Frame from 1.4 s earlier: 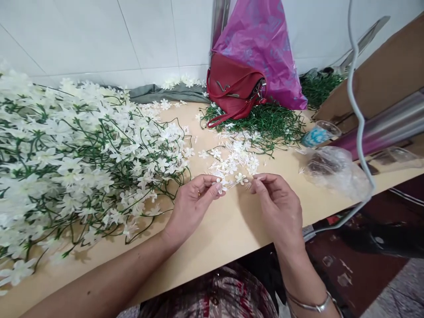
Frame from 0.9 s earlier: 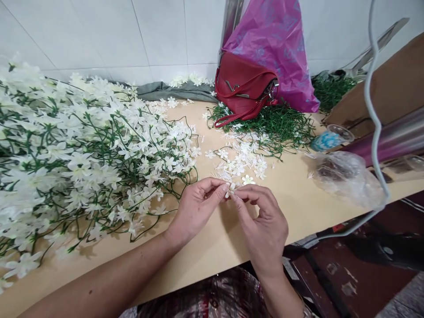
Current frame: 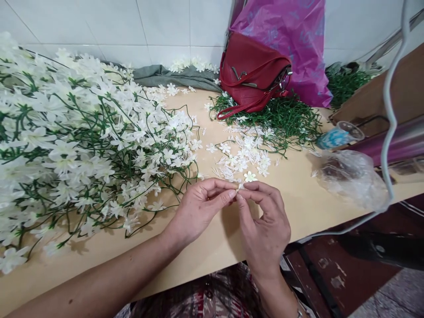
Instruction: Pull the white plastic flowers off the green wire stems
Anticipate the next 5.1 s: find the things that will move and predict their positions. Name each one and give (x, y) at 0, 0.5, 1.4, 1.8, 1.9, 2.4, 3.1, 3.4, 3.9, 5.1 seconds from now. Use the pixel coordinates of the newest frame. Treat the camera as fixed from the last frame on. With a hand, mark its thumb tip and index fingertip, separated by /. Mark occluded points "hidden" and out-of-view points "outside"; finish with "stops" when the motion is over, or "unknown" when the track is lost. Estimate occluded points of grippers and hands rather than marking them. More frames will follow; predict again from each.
white plastic flower: (239, 187) (242, 193) (245, 194) (248, 194) (249, 192) (246, 192) (242, 200) (239, 199) (236, 200) (234, 196)
green wire stem: hidden hidden hidden hidden hidden (235, 122) (210, 216) (208, 218) (209, 218) (214, 221)
left hand: (238, 194)/(239, 191) (237, 199)/(238, 195) (241, 170)/(241, 162) (229, 148)/(236, 142) (224, 144)/(231, 140) (230, 128)/(237, 125) (226, 191)/(230, 192) (228, 196)/(232, 197) (229, 196)/(227, 206) (228, 196)/(228, 207)
right hand: (242, 194)/(239, 195) (243, 194)/(244, 191) (245, 194)/(247, 200) (248, 193)/(251, 200) (248, 193)/(250, 199) (247, 192)/(246, 196) (241, 198)/(243, 200) (239, 198)/(241, 199) (235, 199)/(237, 202) (233, 195)/(237, 202)

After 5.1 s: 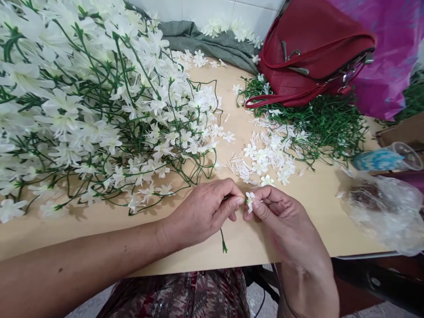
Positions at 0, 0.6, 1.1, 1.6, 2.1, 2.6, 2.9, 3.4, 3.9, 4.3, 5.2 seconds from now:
white plastic flower: (250, 201) (248, 196) (252, 195) (248, 198) (247, 174) (244, 168) (238, 164) (235, 162) (235, 167) (237, 163) (242, 163)
green wire stem: (222, 223) (222, 219) (223, 219) (220, 219) (225, 203) (222, 192) (220, 189) (220, 186) (217, 189) (223, 183) (222, 188)
white plastic flower with yellowish center: (267, 181) (267, 181) (267, 181) (267, 181) (267, 181) (267, 181) (267, 179) (285, 177) hidden hidden hidden
left hand: (243, 199)/(240, 211) (243, 195)/(240, 208) (243, 194)/(242, 203) (241, 196)/(239, 205) (238, 186)/(240, 182) (235, 185)/(243, 185) (236, 187)/(241, 183) (236, 184)/(240, 182) (234, 183)/(236, 179) (236, 184)/(239, 177) (240, 189)/(244, 192)
right hand: (251, 200)/(250, 207) (248, 195)/(249, 200) (262, 196)/(251, 190) (247, 199)/(248, 202) (263, 198)/(260, 196) (277, 184)/(274, 179) (276, 182)/(271, 179) (288, 186)/(294, 186) unknown

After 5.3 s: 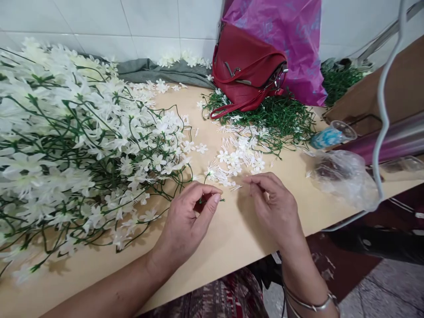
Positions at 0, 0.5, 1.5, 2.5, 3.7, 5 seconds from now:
white plastic flower: (212, 172) (199, 168) (202, 170) (208, 168) hidden (212, 225)
green wire stem: (200, 200) (197, 195) (193, 192) (202, 191) (214, 187) (203, 201)
white plastic flower: hidden (226, 184) (208, 187) (217, 188) (248, 200) (231, 196)
left hand: (216, 196)/(221, 198) (210, 193)/(214, 190) (210, 188)/(209, 185) (212, 193)/(216, 189) (214, 201)/(217, 186) (216, 194)/(223, 193)
right hand: (253, 184)/(241, 183) (225, 183)/(221, 183) (228, 190)/(230, 184) (215, 189)/(221, 178) (253, 205)/(252, 201) (230, 193)/(231, 197)

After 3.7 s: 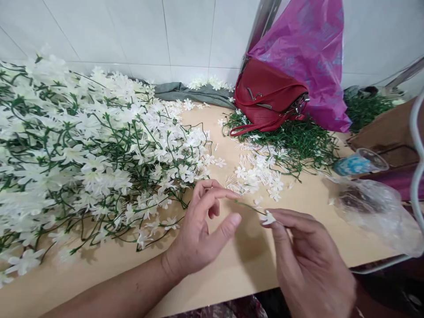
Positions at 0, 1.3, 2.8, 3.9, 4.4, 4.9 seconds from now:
white plastic flower: hidden (229, 239) (235, 248) stops
green wire stem: (235, 201) (221, 213) (218, 222) (219, 222) (220, 226) (219, 226)
white plastic flower: (268, 218) (250, 212) (243, 211) (244, 208) (242, 213) (242, 214)
left hand: (236, 214)/(239, 200) (234, 208)/(242, 208) (237, 210)/(239, 217) (235, 208)/(238, 214) (234, 209)/(236, 215) (234, 210)/(234, 221)
right hand: (273, 225)/(272, 220) (249, 209)/(249, 213) (241, 207)/(241, 215) (246, 207)/(244, 198) (242, 210)/(242, 213) (241, 211)/(241, 214)

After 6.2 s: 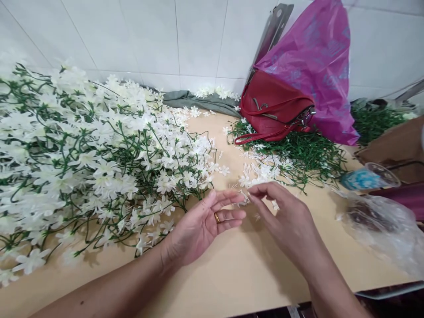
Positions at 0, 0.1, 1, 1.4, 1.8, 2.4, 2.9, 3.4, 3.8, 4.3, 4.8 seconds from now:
white plastic flower: hidden hidden (229, 201) (223, 197) (218, 194) (220, 189) (223, 189) (217, 186) (252, 156) (280, 148) (257, 165)
left hand: (215, 188)/(237, 190) (220, 193)/(241, 202) (229, 197)/(225, 199) (224, 191)/(221, 191) (220, 192)/(219, 192) (218, 190)/(222, 186) (221, 192)/(226, 188) (220, 190)/(218, 188) (236, 209)/(240, 209) (242, 216)/(245, 220) (240, 217)/(243, 218)
right hand: (251, 195)/(249, 195) (244, 178)/(240, 176) (233, 184)/(237, 188) (238, 182)/(237, 187) (230, 190)/(231, 191) (226, 191)/(233, 188) (224, 191)/(227, 181) (219, 186)/(222, 188) (251, 156)/(260, 161) (281, 144)/(280, 149) (258, 161)/(259, 164)

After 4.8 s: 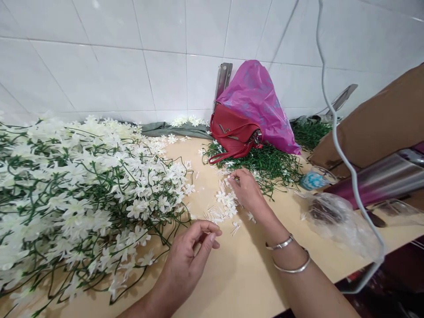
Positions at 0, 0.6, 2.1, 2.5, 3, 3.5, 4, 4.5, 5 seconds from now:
white plastic flower: (228, 181) (225, 177) (228, 174) (224, 178) (226, 174) (222, 180) (209, 182) (225, 174) (218, 188)
green wire stem: hidden (219, 176) (215, 186) stops
left hand: (212, 233)/(218, 235) (222, 234)/(225, 231) (205, 215)/(208, 208) (193, 200)/(199, 193) (201, 206)/(204, 195) (190, 202)/(196, 195) (198, 203)/(208, 198) (193, 203)/(196, 192) (204, 207)/(210, 202)
right hand: (228, 178)/(229, 180) (225, 179)/(226, 181) (228, 173)/(230, 176) (223, 176)/(226, 177) (225, 176)/(227, 175) (221, 180)/(222, 180) (213, 176)/(213, 175) (223, 175)/(224, 174) (220, 188)/(215, 190)

